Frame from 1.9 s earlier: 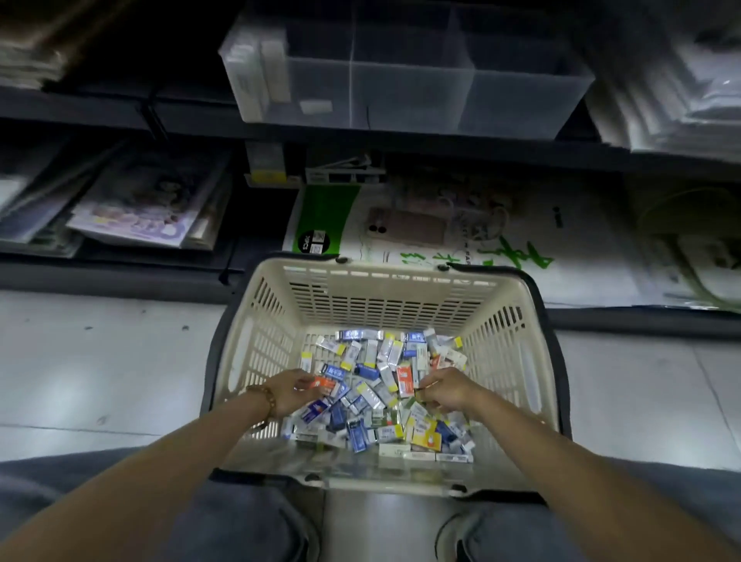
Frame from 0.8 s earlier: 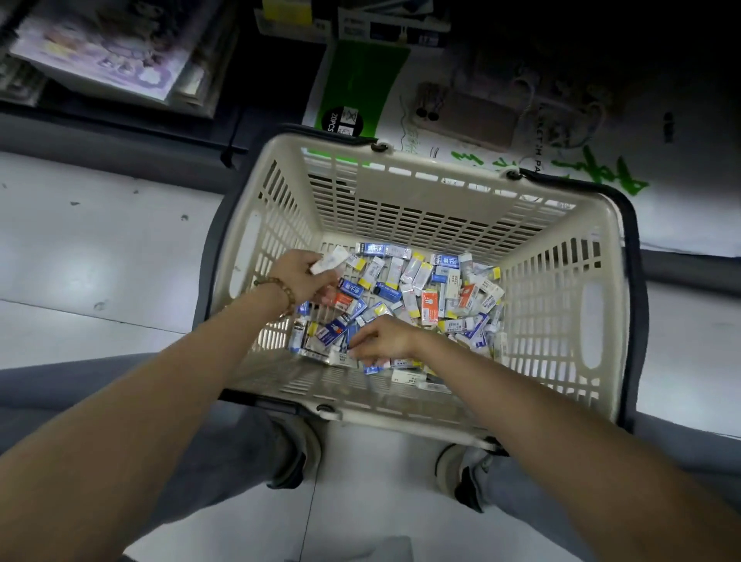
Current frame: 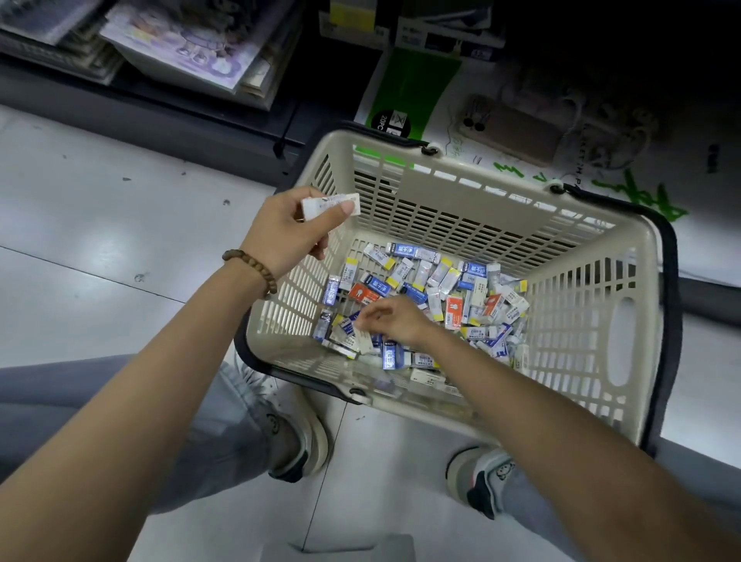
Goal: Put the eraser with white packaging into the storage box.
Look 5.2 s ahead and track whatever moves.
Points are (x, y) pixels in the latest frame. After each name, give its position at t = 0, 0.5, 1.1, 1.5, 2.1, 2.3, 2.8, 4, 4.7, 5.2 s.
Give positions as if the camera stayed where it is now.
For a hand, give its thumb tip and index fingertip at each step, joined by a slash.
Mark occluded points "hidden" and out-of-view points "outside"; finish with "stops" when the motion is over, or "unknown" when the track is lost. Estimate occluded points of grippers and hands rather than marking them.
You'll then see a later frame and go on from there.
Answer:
white eraser: (330, 206) (315, 228) (263, 202) (272, 195) outside outside outside outside outside outside
white eraser: (362, 337) (352, 244) (291, 211) (298, 205) (542, 5) outside outside outside outside outside
white eraser: (344, 340) (344, 340) (335, 339) (343, 326) outside hidden outside outside outside outside
left hand: (348, 201)/(336, 217) (341, 221)/(347, 241) (301, 207)/(307, 211) (310, 200)/(310, 197) (570, 2)/(565, 25) outside outside outside outside outside
right hand: (355, 326)/(355, 321) (362, 225)/(354, 220) (338, 342)/(344, 336) (347, 327)/(349, 325) outside outside outside outside outside outside

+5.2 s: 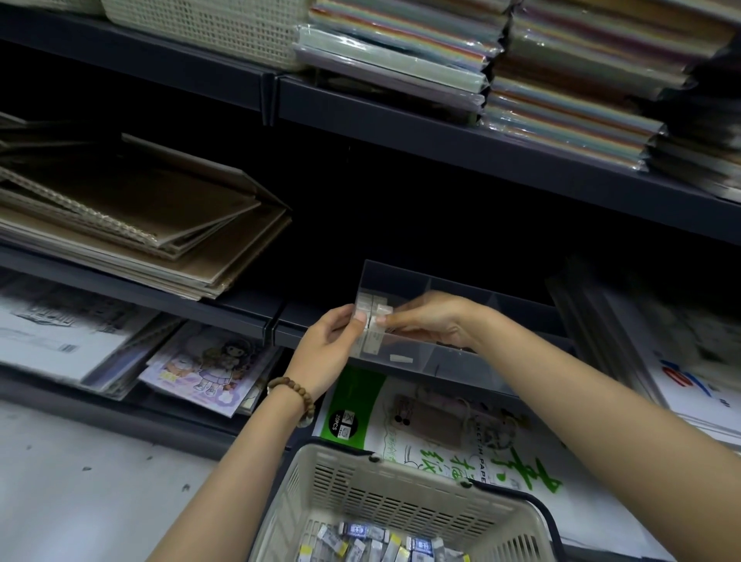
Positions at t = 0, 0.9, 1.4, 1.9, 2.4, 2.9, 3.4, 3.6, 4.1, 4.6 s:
left hand: (362, 314)/(357, 300) (366, 320)/(357, 302) (366, 327)/(355, 302) (352, 395)/(344, 362) outside outside outside outside outside outside
right hand: (372, 321)/(381, 321) (366, 319)/(376, 329) (371, 315)/(376, 320) (462, 375)/(453, 364) outside outside outside outside outside outside

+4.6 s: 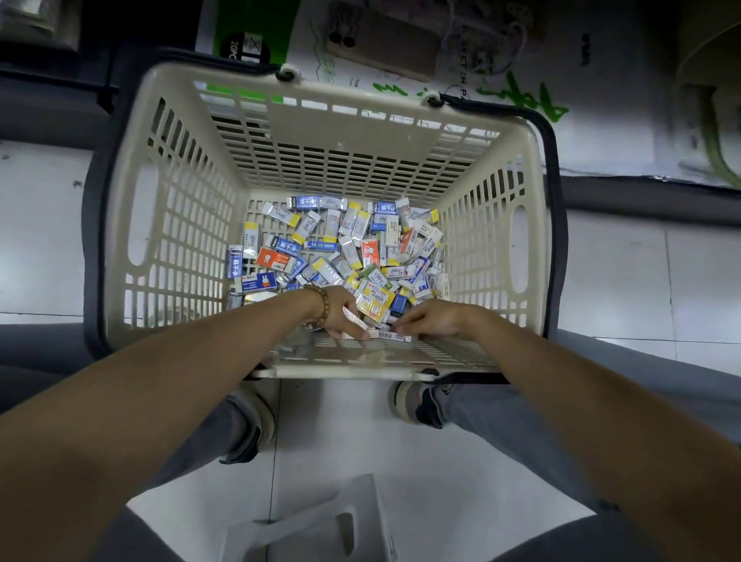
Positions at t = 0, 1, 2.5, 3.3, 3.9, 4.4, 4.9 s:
white eraser: (354, 317) (306, 240) outside outside hidden hidden hidden
white eraser: (369, 333) (325, 216) hidden hidden hidden hidden hidden
left hand: (369, 336)/(356, 322) (327, 224)/(328, 220) outside outside outside unknown
right hand: (394, 333)/(391, 330) (399, 257)/(408, 253) unknown

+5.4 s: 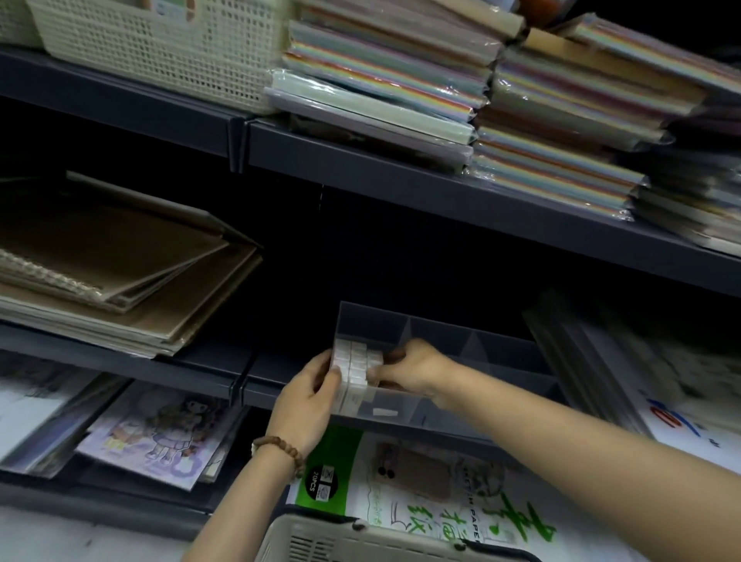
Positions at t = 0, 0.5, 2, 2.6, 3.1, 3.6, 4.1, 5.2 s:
white eraser: (374, 366) (377, 367) hidden hidden hidden hidden hidden (381, 380)
white eraser: (374, 369) (377, 369) hidden hidden hidden hidden hidden (380, 386)
white eraser: hidden hidden hidden hidden outside outside outside (401, 538)
white eraser: hidden hidden hidden outside outside outside outside (407, 546)
left hand: (336, 363)/(335, 342) (340, 367)/(343, 346) outside outside outside outside outside (417, 524)/(414, 531)
right hand: (363, 370)/(386, 355) (369, 366)/(363, 373) outside outside outside outside outside outside/(464, 555)

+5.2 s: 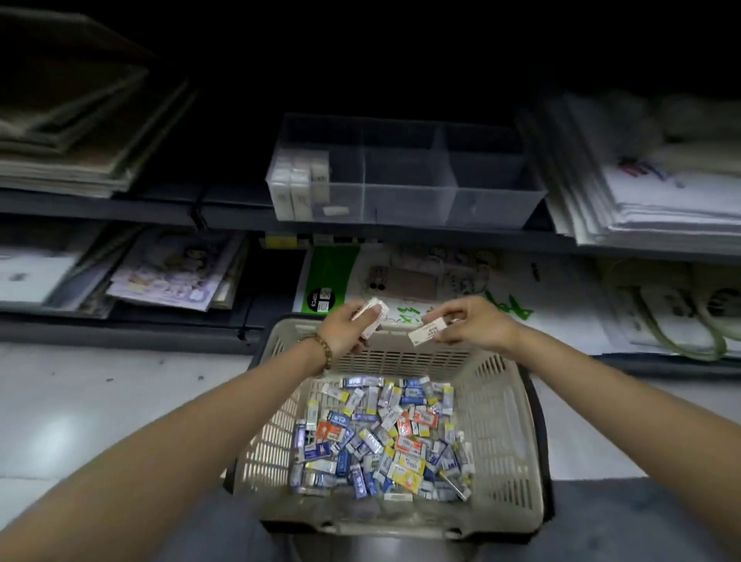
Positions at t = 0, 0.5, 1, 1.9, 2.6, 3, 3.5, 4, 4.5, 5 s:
white eraser: (367, 315) (369, 294) (394, 296) (371, 246) (322, 162) (319, 173) (322, 200) (321, 203) (321, 203) hidden
white eraser: (373, 320) (373, 296) (398, 297) (375, 247) (323, 163) (320, 174) (322, 204) (321, 207) (321, 207) hidden
white eraser: (427, 331) (416, 307) (404, 296) (379, 248) (325, 163) (322, 175) (321, 208) (321, 212) (321, 212) hidden
left hand: (378, 302)/(381, 311) (369, 276)/(388, 285) (415, 301)/(419, 289) (388, 259)/(385, 211) (270, 178)/(271, 164) (280, 183)/(273, 166) (281, 182)/(272, 164) (293, 252)/(280, 226) (350, 427)/(338, 414) (375, 417)/(375, 427)
right hand: (433, 339)/(423, 322) (428, 292)/(419, 283) (415, 296)/(411, 290) (389, 243)/(377, 230) (330, 149)/(328, 155) (315, 167)/(320, 158) (314, 186)/(339, 177) (378, 187)/(371, 169) (437, 432)/(435, 429) (390, 417)/(396, 406)

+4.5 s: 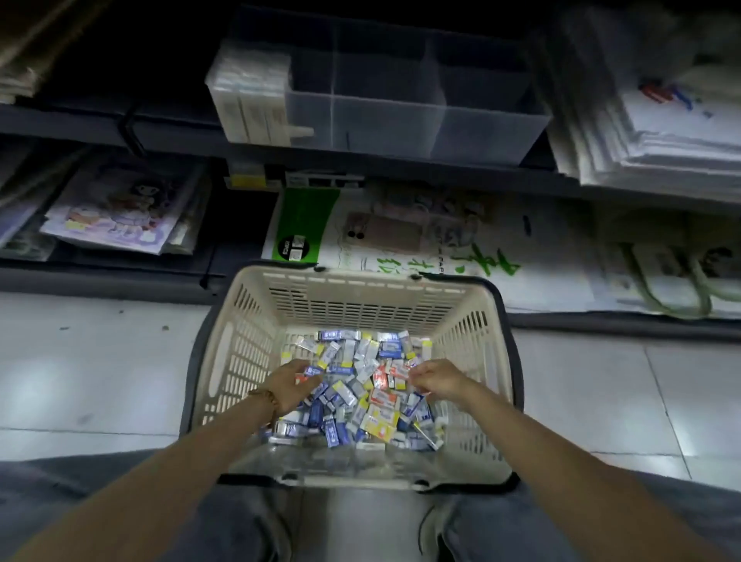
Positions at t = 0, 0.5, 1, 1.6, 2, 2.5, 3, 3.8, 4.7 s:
white eraser: hidden (370, 359) (352, 361) (287, 380) (291, 377) (295, 374) (300, 371) (293, 385) (319, 358)
white eraser: hidden hidden hidden hidden hidden hidden hidden (372, 409) (367, 359)
left hand: (320, 377)/(309, 364) (349, 366)/(349, 376) (348, 361)/(350, 375) (294, 387)/(294, 395) (354, 419)/(346, 419) (343, 399)/(330, 406) (316, 359)/(307, 378) (299, 376)/(302, 396) (313, 341)/(322, 348)
right hand: (412, 383)/(411, 379) (365, 366)/(372, 356) (358, 357)/(361, 356) (373, 392)/(374, 385) (368, 434)/(370, 392) (390, 371)/(404, 360) (362, 400)/(373, 403) (367, 418)/(366, 402) (370, 346)/(365, 342)

